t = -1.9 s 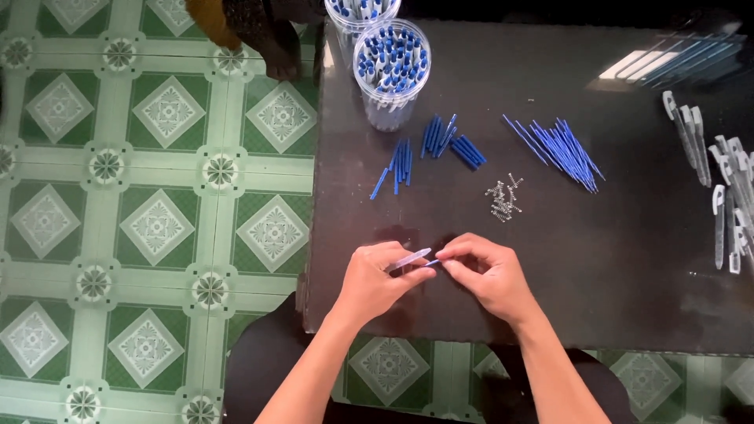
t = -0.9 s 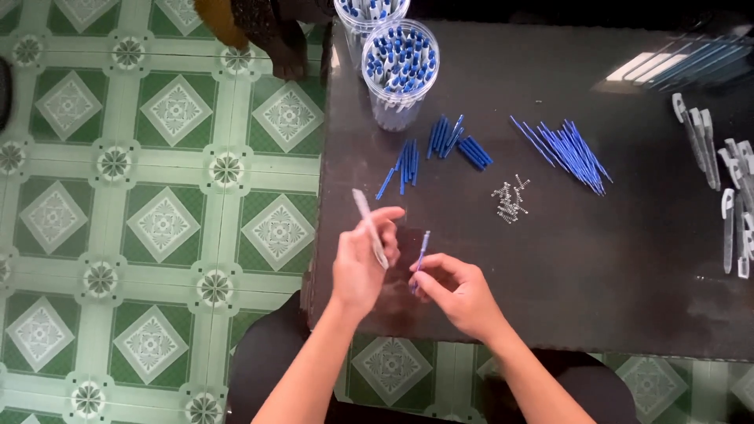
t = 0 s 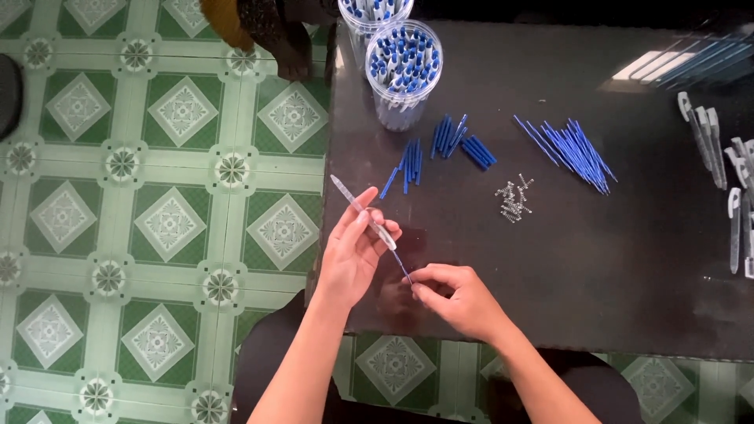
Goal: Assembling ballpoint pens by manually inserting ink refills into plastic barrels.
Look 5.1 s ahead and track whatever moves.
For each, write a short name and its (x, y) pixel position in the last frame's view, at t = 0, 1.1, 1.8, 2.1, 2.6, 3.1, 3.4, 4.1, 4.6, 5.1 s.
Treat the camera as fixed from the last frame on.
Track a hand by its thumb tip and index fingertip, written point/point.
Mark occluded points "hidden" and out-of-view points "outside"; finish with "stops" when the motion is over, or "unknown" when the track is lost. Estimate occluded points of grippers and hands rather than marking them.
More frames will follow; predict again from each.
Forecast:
clear pen barrel with white clip: (363, 213) (392, 232) (337, 211) (336, 211) (364, 218) (363, 216) (367, 217) (365, 218) (388, 227) (390, 228)
thin blue ink refill: (401, 265) (417, 247) (388, 219) (389, 219) (414, 239) (412, 238) (416, 240) (414, 239) hidden hidden
dark blue pen plunger tube: hidden hidden hidden hidden (439, 248) (450, 252) (461, 248) (438, 252) (431, 255) (435, 258)
left hand: (363, 216)/(373, 190) (424, 253)/(412, 239) (371, 215)/(353, 208) (369, 214)/(350, 208) (394, 227)/(378, 217) (394, 227)/(378, 217) (398, 230)/(383, 220) (396, 229)/(380, 220) (420, 243)/(407, 231) (425, 246)/(411, 234)
right hand: (417, 288)/(406, 284) (436, 258)/(439, 255) (477, 165)/(481, 163) (474, 167)/(479, 164) (452, 257)/(437, 256) (455, 254)/(443, 250) (461, 251)/(459, 247) (448, 260)/(440, 252) (441, 262)/(439, 250) (443, 266)/(438, 262)

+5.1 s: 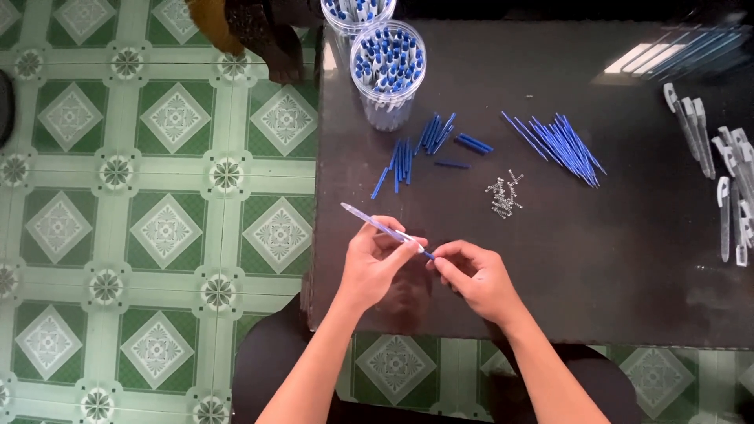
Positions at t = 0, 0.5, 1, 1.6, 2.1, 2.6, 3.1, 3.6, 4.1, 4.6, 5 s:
clear pen barrel with white clip: (383, 227) (394, 238) (470, 77) hidden hidden hidden hidden hidden hidden hidden hidden
dark blue pen plunger tube: (429, 256) (440, 258) (535, 68) hidden hidden hidden hidden hidden hidden hidden hidden
clear pen barrel with white clip: (705, 137) (705, 137) (705, 137) (705, 137) (705, 137) (715, 143) (473, 256) (388, 215) (368, 219) (378, 235) (367, 233)
thin blue ink refill: hidden hidden hidden hidden hidden hidden hidden hidden (521, 120) (423, 249) (393, 228)
left hand: (418, 244)/(404, 233) (433, 256)/(420, 247) (437, 259)/(438, 245) (435, 257)/(436, 246) (431, 257)/(433, 248) (429, 258)/(432, 250) (415, 247)/(426, 226) (380, 223)/(402, 216) (369, 221)/(386, 222) (404, 244)/(413, 244) (392, 233)/(402, 232)
right hand: (437, 263)/(433, 259) (431, 264)/(431, 251) (514, 71)/(533, 62) (390, 96)/(391, 60) (717, 181)/(715, 170) (712, 168)/(716, 170) (512, 259)/(507, 260) (514, 123)/(518, 119) (530, 121)/(532, 120) (443, 259)/(445, 256) (523, 183)/(526, 175)

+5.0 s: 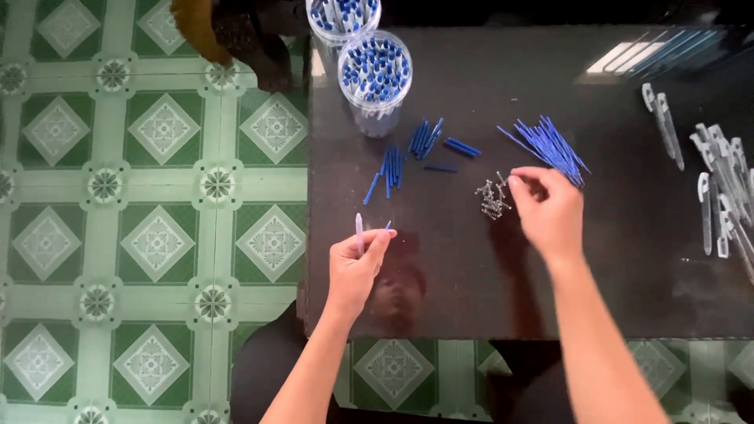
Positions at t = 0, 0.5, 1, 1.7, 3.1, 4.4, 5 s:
clear pen barrel with white clip: (359, 236) (355, 231) (353, 228) (393, 250) (400, 235) (369, 223) (382, 231)
thin blue ink refill: (385, 230) (383, 224) (384, 223) (420, 259) (418, 251) (408, 287) (407, 268)
small metal spring: hidden hidden (515, 179) (431, 253) (425, 242) hidden hidden
left hand: (384, 235)/(394, 233) (383, 230)/(392, 231) (382, 227)/(395, 231) (423, 264)/(421, 259) (403, 249)/(413, 252) (374, 226)/(384, 221) (393, 237)/(400, 232)
right hand: (510, 182)/(512, 175) (508, 168)/(515, 169) (522, 173)/(521, 177) (452, 248)/(449, 240) (413, 266)/(409, 260) (410, 283)/(400, 279) (413, 273)/(410, 271)

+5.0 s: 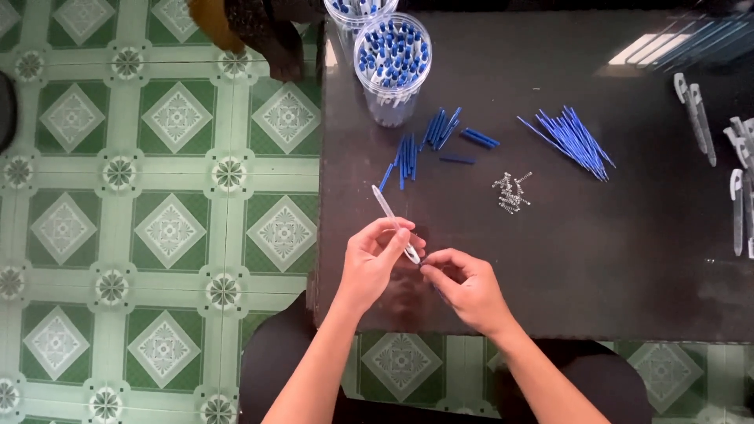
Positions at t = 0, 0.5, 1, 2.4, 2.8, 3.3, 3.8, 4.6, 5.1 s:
clear pen barrel with white clip: (396, 224) (400, 220) (399, 224) (349, 206) (349, 206) (349, 207) (363, 209) (401, 221) (408, 228)
thin blue ink refill: (419, 263) (426, 258) (428, 259) (406, 237) (406, 237) (404, 232) hidden hidden hidden
dark blue pen plunger tube: (457, 160) (457, 160) (457, 160) (448, 245) (447, 246) (434, 245) (430, 245) (436, 255) (475, 182)
left hand: (406, 231)/(414, 226) (408, 243)/(419, 225) (419, 253)/(416, 226) (371, 222)/(356, 199) (372, 222)/(356, 199) (376, 223)/(360, 202) (393, 227)/(375, 205) (430, 248)/(417, 228) (443, 254)/(429, 237)
right hand: (425, 267)/(422, 265) (431, 258)/(429, 266) (434, 264)/(439, 259) (460, 248)/(457, 239) (457, 250)/(456, 241) (447, 258)/(449, 250) (442, 257)/(446, 252) (443, 260)/(437, 256) (446, 254)/(440, 249)

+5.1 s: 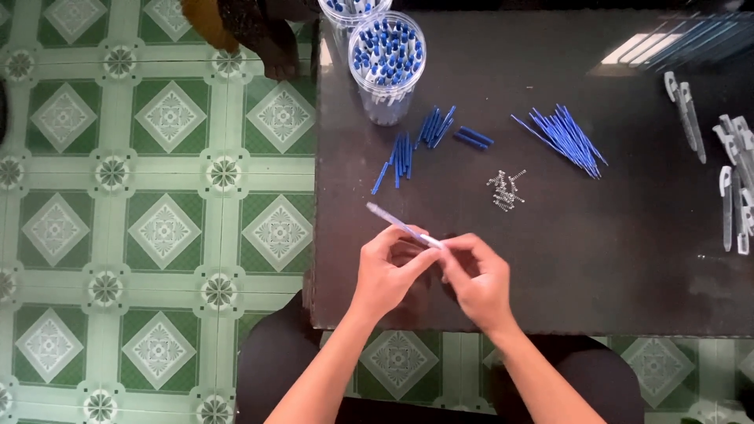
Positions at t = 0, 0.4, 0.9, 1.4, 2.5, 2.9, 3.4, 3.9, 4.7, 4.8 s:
clear pen barrel with white clip: (405, 227) (478, 47) hidden hidden hidden hidden hidden hidden hidden hidden
dark blue pen plunger tube: (473, 179) (547, 39) hidden hidden hidden hidden hidden hidden hidden hidden
clear pen barrel with white clip: (693, 122) (693, 122) (693, 122) (693, 122) (738, 119) (453, 255) (386, 206) (388, 225) (363, 215) (371, 217)
thin blue ink refill: hidden hidden hidden hidden hidden (540, 137) (523, 132) (477, 221) (407, 224) (413, 229)
left hand: (440, 252)/(426, 236) (409, 228)/(405, 217) (408, 229)/(407, 220) (407, 227)/(406, 218) (411, 230)/(409, 225) (433, 254)/(443, 258) (383, 220)/(394, 223) (418, 247)/(390, 263) (401, 232)/(368, 256) (409, 235)/(375, 259)
right hand: (443, 253)/(437, 248) (517, 39)/(516, 29) (413, 55)/(408, 45) (376, 41)/(382, 48) (743, 168)/(739, 171) (471, 250)/(464, 243) (520, 133)/(526, 136) (516, 217)/(510, 216) (530, 193)/(532, 190) (516, 194)/(522, 193)

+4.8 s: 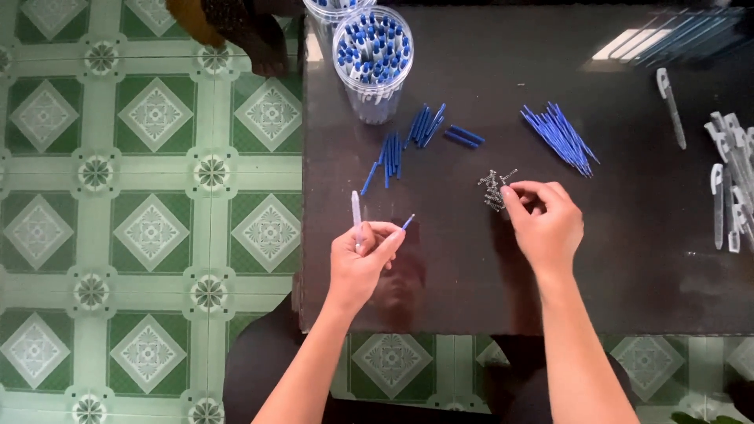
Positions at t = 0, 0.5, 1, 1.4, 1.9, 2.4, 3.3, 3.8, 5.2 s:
clear pen barrel with white clip: (357, 219) (366, 223) (375, 230) (377, 229) (389, 239) (370, 230) (352, 209) (374, 223) (342, 210)
thin blue ink refill: (402, 230) (410, 235) (420, 244) (421, 247) (424, 247) (415, 252) (397, 260) (410, 257) (399, 230)
small metal spring: hidden (508, 196) (437, 238) (435, 242) (428, 237) (421, 232) hidden hidden hidden
dark blue pen plunger tube: hidden hidden (467, 133) (467, 133) (467, 133) (467, 133) (467, 133) (467, 133) (430, 240)
left hand: (399, 235)/(363, 260) (404, 241)/(367, 262) (411, 250)/(370, 266) (413, 248)/(373, 266) (419, 255)/(377, 273) (420, 249)/(378, 268) (365, 218)/(378, 219) (394, 238)/(402, 232) (369, 218)/(365, 205)
right hand: (507, 192)/(512, 191) (514, 195)/(517, 192) (450, 238)/(449, 232) (440, 243)/(439, 237) (428, 250)/(425, 249) (415, 265)/(408, 262) (411, 278)/(404, 276) (422, 264)/(417, 259) (447, 247)/(447, 240)

